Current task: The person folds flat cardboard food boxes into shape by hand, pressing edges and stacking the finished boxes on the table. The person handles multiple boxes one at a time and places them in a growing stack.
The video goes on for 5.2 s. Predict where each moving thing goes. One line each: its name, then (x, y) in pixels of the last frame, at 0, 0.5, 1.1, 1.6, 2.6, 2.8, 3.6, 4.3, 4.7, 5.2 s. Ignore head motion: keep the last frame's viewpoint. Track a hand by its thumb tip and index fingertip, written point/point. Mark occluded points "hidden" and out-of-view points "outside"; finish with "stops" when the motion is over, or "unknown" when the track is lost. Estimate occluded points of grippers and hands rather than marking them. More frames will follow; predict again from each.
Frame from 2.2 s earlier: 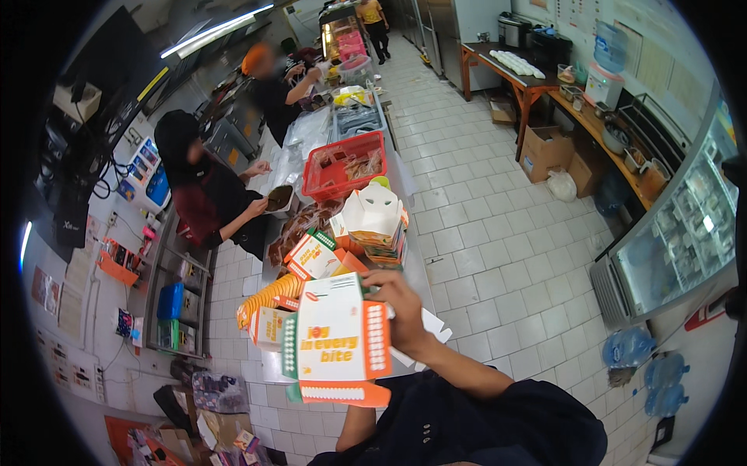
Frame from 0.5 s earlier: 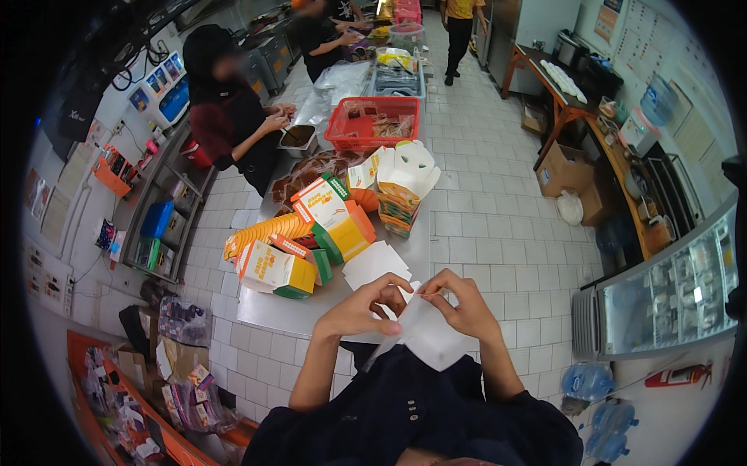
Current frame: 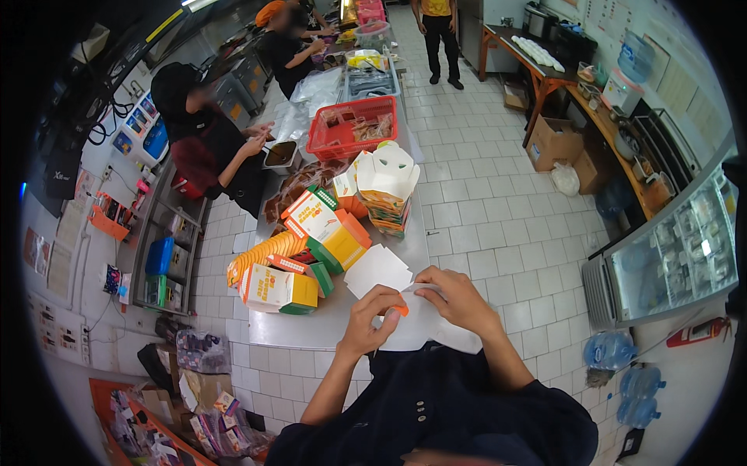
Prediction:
printed cardboard food box: (427, 322) (433, 323) (430, 323) (392, 267) (390, 257) (389, 273) (389, 293) (412, 313) (419, 316) (318, 289)
stack of folded food boxes: (279, 290) (279, 290) (279, 290) (279, 290) (279, 290) (279, 290) (279, 290) (279, 290) (260, 292) (262, 295)
left hand: (401, 311)/(405, 298) (403, 313)/(402, 301) (403, 299)/(403, 284) (364, 287)/(359, 281) (392, 282)/(379, 265) (378, 289)/(355, 262) (377, 285)/(372, 289) (389, 299)/(391, 294) (311, 287)/(297, 273) (285, 285)/(283, 284)
right hand: (421, 292)/(420, 281) (421, 295)/(416, 289) (414, 287)/(422, 290) (379, 292)/(381, 268) (392, 289)/(386, 269) (393, 302)/(379, 284) (416, 257)/(402, 276) (405, 339)/(393, 299) (416, 332)/(417, 308) (320, 314)/(317, 289)

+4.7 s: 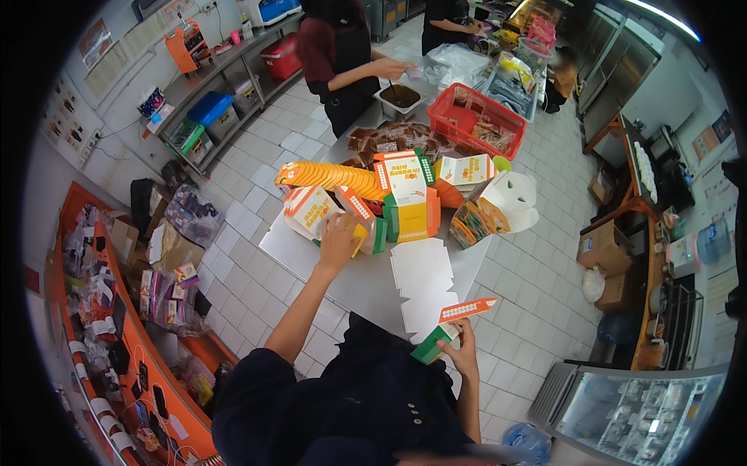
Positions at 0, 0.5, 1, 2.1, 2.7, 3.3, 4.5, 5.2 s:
printed cardboard food box: (446, 330) (376, 250) (328, 237) (326, 240) (331, 245) hidden hidden hidden
stack of folded food boxes: (321, 219) (319, 220) (324, 243) (324, 245) (326, 248) (322, 242) stops
printed cardboard food box: (363, 216) (363, 216) (363, 216) (363, 216) (359, 227) (329, 235) (331, 234) (325, 236)
left hand: (362, 239)/(359, 218) (333, 218)/(331, 215) (324, 239)/(329, 231) (330, 249)/(329, 225) (338, 251)/(338, 230) (324, 232)/(322, 222) (335, 240)/(332, 203) (325, 215)/(319, 209)
right hand: (435, 342)/(448, 322) (363, 273)/(374, 249) (334, 272)/(339, 244) (322, 262)/(329, 242) (381, 244)/(385, 225) (329, 276)/(334, 252) (415, 294)/(426, 286) (317, 242)/(333, 218)

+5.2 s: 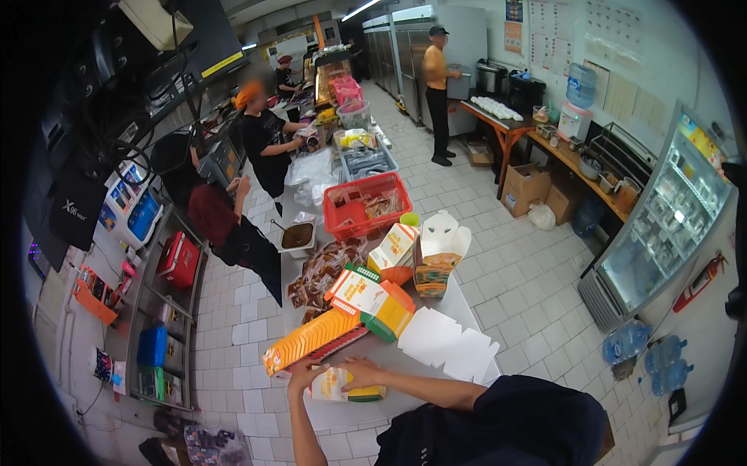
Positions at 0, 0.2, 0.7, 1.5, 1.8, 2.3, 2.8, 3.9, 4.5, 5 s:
stack of folded food boxes: (345, 387) (344, 383) (348, 385) (339, 389) (344, 386) (334, 388) (327, 388) (325, 377) (345, 374) (345, 374)
printed cardboard food box: (343, 382) (342, 380) (345, 381) (340, 384) (344, 382) (337, 384) (329, 383) (325, 372) (348, 368) (348, 368)
printed cardboard food box: (448, 345) (448, 345) (448, 345) (448, 345) (448, 345) (448, 345) (448, 345) (448, 345) (444, 342) (435, 367)
left hand: (329, 367)/(319, 368) (310, 356)/(319, 359) (319, 364)/(325, 363) (317, 378)/(314, 369) (341, 385)/(329, 373) (339, 404)/(343, 385) (339, 402)/(341, 385) (374, 390)/(362, 373) (383, 366)/(411, 364) (403, 384)/(405, 381)
right hand: (343, 390)/(337, 365) (343, 387)/(340, 365) (343, 383)/(340, 364) (344, 378)/(346, 372) (343, 378)/(346, 371) (345, 378)/(347, 372) (345, 377)/(346, 372) (430, 367)/(435, 346) (435, 365)/(434, 363) (422, 361)/(419, 341)

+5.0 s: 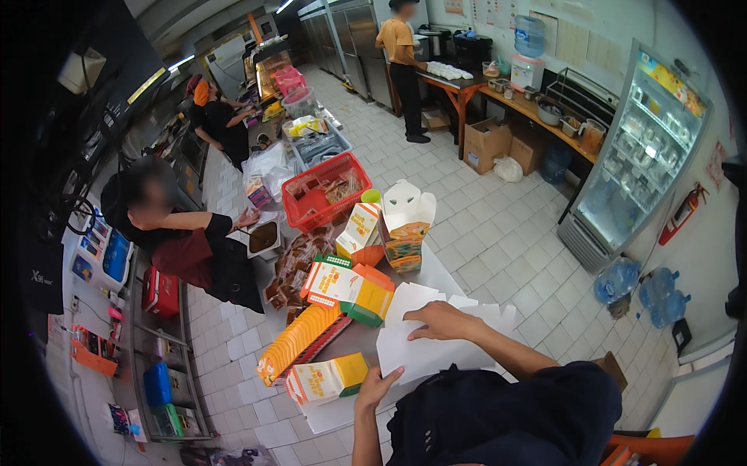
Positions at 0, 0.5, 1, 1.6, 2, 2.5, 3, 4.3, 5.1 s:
printed cardboard food box: (426, 344) (419, 362) (410, 367) (395, 369) (370, 373) (379, 375) (377, 382) (383, 369) (372, 357)
left hand: (399, 368)/(400, 364) (386, 352)/(374, 341) (378, 352)/(374, 351) (365, 350)/(358, 343) (329, 342)/(324, 343) (338, 349)/(338, 351) (351, 363)/(346, 364) (347, 355)/(345, 350) (318, 352)/(318, 350)
right hand: (411, 341)/(404, 321) (385, 340)/(381, 330) (379, 344)/(381, 339) (373, 338)/(363, 328) (361, 339)/(342, 331) (360, 351)/(354, 350) (358, 351)/(350, 331) (356, 348)/(355, 336) (348, 357)/(337, 336)

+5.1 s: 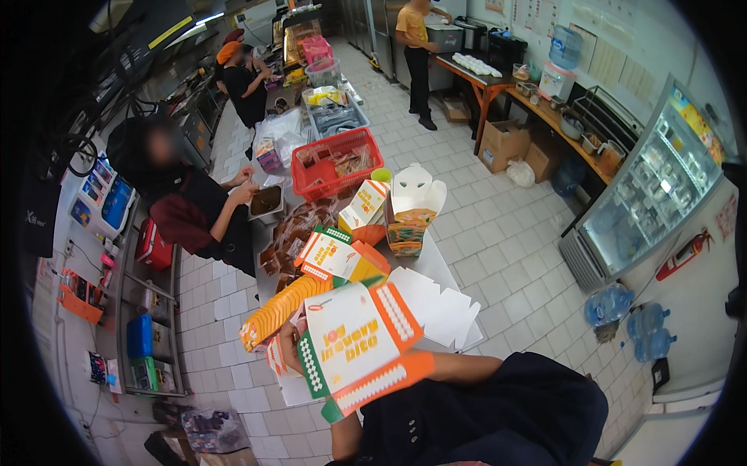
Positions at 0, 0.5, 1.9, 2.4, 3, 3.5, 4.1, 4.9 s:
printed cardboard food box: (358, 338) (374, 320) (305, 360) (299, 343) (337, 327) (335, 315) (381, 349) (375, 347)
left hand: (304, 324)/(305, 323) (328, 334)/(315, 324) (334, 334)/(324, 329) (336, 335)/(326, 328) (329, 340)/(306, 334) (302, 335)/(299, 324) (355, 352)/(345, 337) (347, 332)/(334, 337)
right hand: (334, 334)/(326, 311) (340, 352)/(330, 328) (333, 322)/(334, 317) (342, 327)/(336, 320) (350, 317)/(344, 296) (349, 302)/(346, 289) (360, 331)/(349, 321) (349, 328)/(347, 323)

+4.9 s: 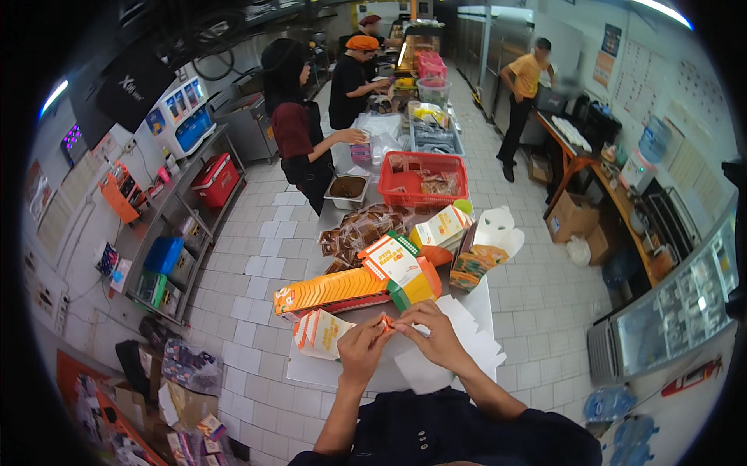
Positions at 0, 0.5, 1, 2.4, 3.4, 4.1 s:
printed cardboard food box: (414, 354) (420, 357) (426, 353) (396, 295) (405, 327) (371, 335)
left hand: (394, 331)/(381, 331) (396, 333)/(381, 333) (396, 332)/(391, 318) (391, 324)/(367, 312) (394, 326)/(387, 325) (334, 328)/(340, 322)
right hand: (401, 328)/(400, 322) (400, 332)/(398, 326) (418, 320)/(437, 321) (385, 325)/(375, 315) (429, 318)/(419, 336) (379, 362)/(372, 336)

